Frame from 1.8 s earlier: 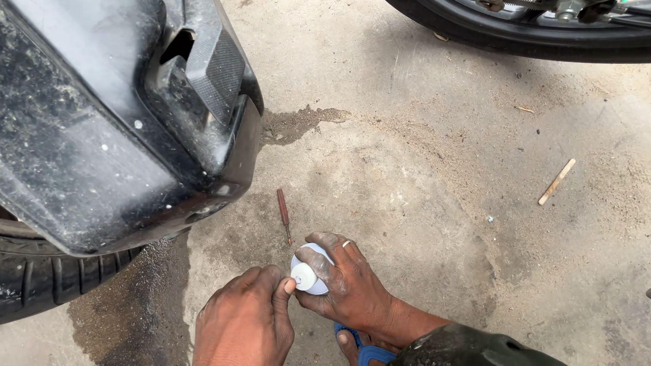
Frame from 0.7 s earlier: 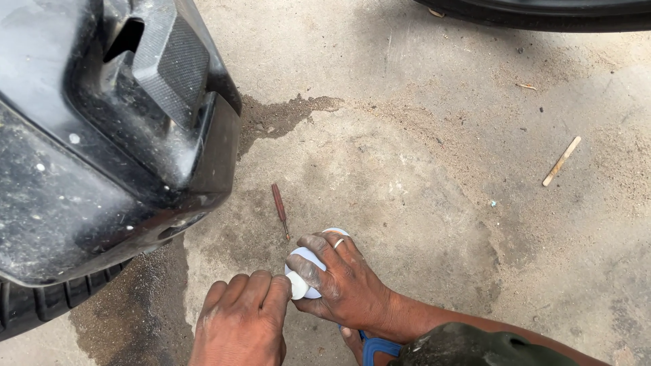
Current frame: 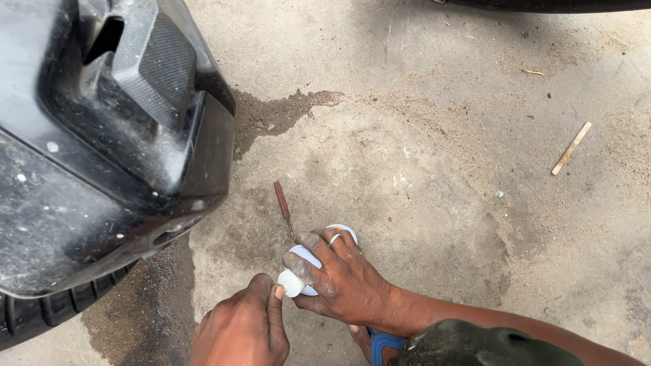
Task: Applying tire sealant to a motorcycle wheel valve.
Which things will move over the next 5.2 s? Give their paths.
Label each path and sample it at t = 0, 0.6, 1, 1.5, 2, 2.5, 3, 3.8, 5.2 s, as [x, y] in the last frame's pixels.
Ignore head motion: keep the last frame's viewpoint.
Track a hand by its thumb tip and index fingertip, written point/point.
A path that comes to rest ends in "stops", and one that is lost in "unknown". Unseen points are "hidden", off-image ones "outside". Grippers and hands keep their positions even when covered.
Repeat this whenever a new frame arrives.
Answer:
white sealant bottle with orange label: [316, 260] [317, 259] [318, 260] [310, 257] [312, 260] [310, 258] [302, 265] [311, 258] [194, 314]
white flip-top bottle cap: [290, 283] [289, 278] [292, 281] [281, 272] [285, 274] [281, 278] [284, 276] [281, 274] hidden
left hand: [277, 291]/[272, 293] [272, 298]/[265, 288] [271, 314]/[271, 286] [268, 285]/[255, 276] [255, 314]/[267, 264] [261, 299]/[259, 280] [256, 305]/[256, 289] [256, 292]/[259, 282] [264, 296]/[235, 256]
right hand: [295, 306]/[285, 256] [294, 306]/[286, 253] [295, 307]/[285, 254] [288, 295]/[280, 247] [289, 298]/[282, 249] [287, 302]/[277, 253] [287, 300]/[280, 246] [288, 300]/[279, 247] outside/[107, 306]

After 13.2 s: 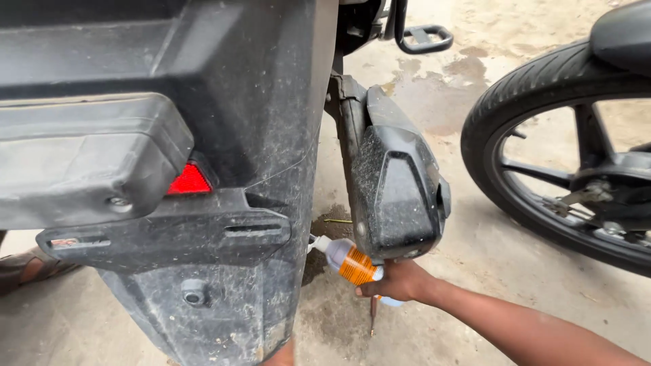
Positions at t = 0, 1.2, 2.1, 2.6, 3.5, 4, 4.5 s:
white flip-top bottle cap: [321, 244] [308, 238] [311, 240] [314, 240] [320, 231] stops
short translucent purple tube: [312, 237] hidden [301, 232] [305, 231] [306, 222] [304, 221] [308, 225]
left hand: [287, 334]/[279, 331] [340, 271]/[356, 263] [346, 270]/[354, 268] [356, 279]/[348, 267] [336, 266]/[360, 254] [336, 265]/[358, 251] [344, 262]/[357, 254]
right hand: [357, 293]/[362, 250] [359, 288]/[370, 257] [360, 287]/[366, 251] [357, 304]/[364, 267] [362, 270]/[373, 275] [362, 267]/[371, 268] [362, 272]/[374, 279]

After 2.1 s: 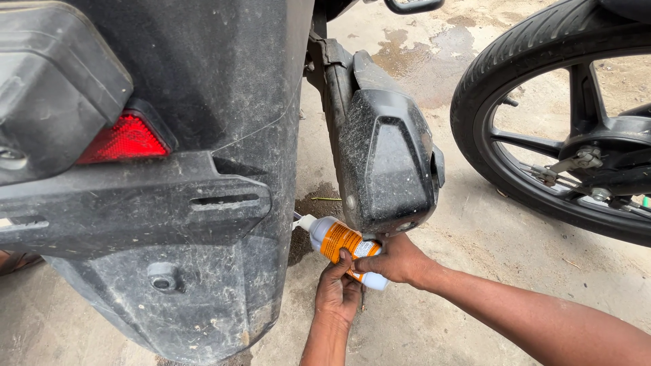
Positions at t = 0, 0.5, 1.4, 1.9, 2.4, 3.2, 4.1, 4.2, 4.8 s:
white sealant bottle with orange label: [346, 249] [342, 255] [356, 242] [355, 242] [352, 249] [335, 262] [339, 268] [331, 283] [334, 288]
white flip-top bottle cap: [307, 223] [310, 222] [316, 213] [312, 211] [313, 215] hidden [323, 257] [315, 278] [335, 284]
short translucent purple tube: [297, 215] [302, 213] [303, 204] [301, 202] [304, 206] [304, 210] [320, 225] [317, 249] [367, 266]
left hand: [342, 252]/[349, 251] [352, 261]/[344, 250] [331, 248]/[357, 237] [332, 247]/[354, 234] [340, 244]/[353, 237] [348, 272]/[319, 254] [323, 286]/[268, 266] [326, 285]/[291, 267] [347, 280]/[340, 276]
right hand: [355, 269]/[362, 234] [352, 286]/[360, 250] [358, 252]/[369, 258] [358, 249]/[367, 251] [358, 254]/[370, 261] [303, 219]/[306, 203] [317, 244]/[315, 236] [318, 255]/[314, 241] [358, 266]/[359, 281]

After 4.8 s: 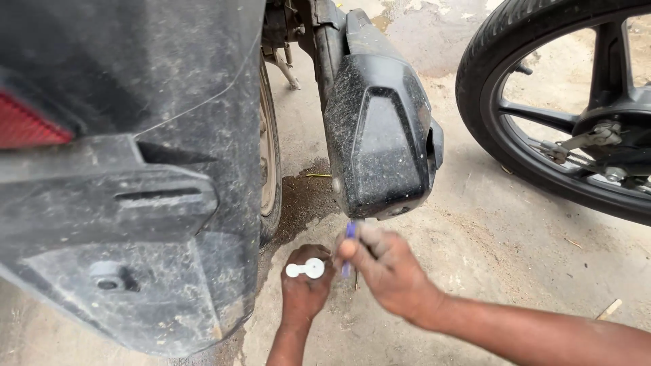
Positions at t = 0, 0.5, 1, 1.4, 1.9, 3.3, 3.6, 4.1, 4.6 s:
white sealant bottle with orange label: [312, 272] [320, 286] [332, 280] [332, 273] [323, 271] [319, 276] stops
white flip-top bottle cap: [313, 268] [326, 284] [334, 279] [338, 272] [329, 268] [321, 270] [313, 273] [319, 271] [324, 268]
short translucent purple tube: [348, 249] [371, 288] [374, 279] hidden hidden [363, 299] stops
left hand: [332, 262]/[324, 257] [353, 275]/[339, 273] [356, 274]/[342, 270] [363, 286]/[338, 252] [342, 274]/[324, 244] [345, 285]/[327, 252] [347, 285]/[321, 249] [345, 287]/[326, 246] [338, 283]/[324, 245]
right hand: [337, 249]/[339, 265] [372, 306]/[385, 294] [379, 294]/[383, 286] [342, 294]/[340, 258] [330, 276]/[336, 246] [336, 301]/[308, 250] [329, 308]/[296, 256] [328, 323]/[324, 250] [335, 282]/[332, 248]

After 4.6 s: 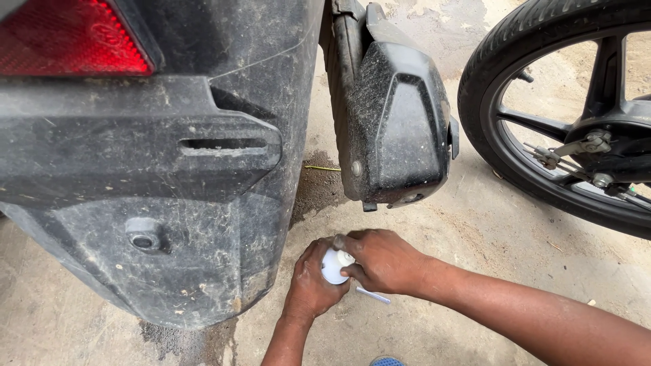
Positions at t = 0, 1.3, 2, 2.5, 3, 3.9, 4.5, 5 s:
white sealant bottle with orange label: [334, 267] [323, 272] [335, 268] [341, 267] [334, 265] [333, 262] [339, 264] [348, 266]
white flip-top bottle cap: [345, 257] [390, 264] hidden hidden hidden hidden hidden hidden
left hand: [348, 277]/[336, 239] [339, 295]/[336, 250] [345, 280]/[337, 241] [342, 282]/[342, 237] [367, 275]/[351, 247] [355, 258]/[350, 236] [364, 276]/[356, 243] [368, 292]/[354, 240]
right hand: [347, 275]/[345, 243] [392, 278]/[390, 259] [353, 265]/[335, 249] [358, 259]/[349, 252] [359, 265]/[345, 249] [362, 270]/[351, 251] [370, 274]/[366, 258] [367, 259]/[366, 247]

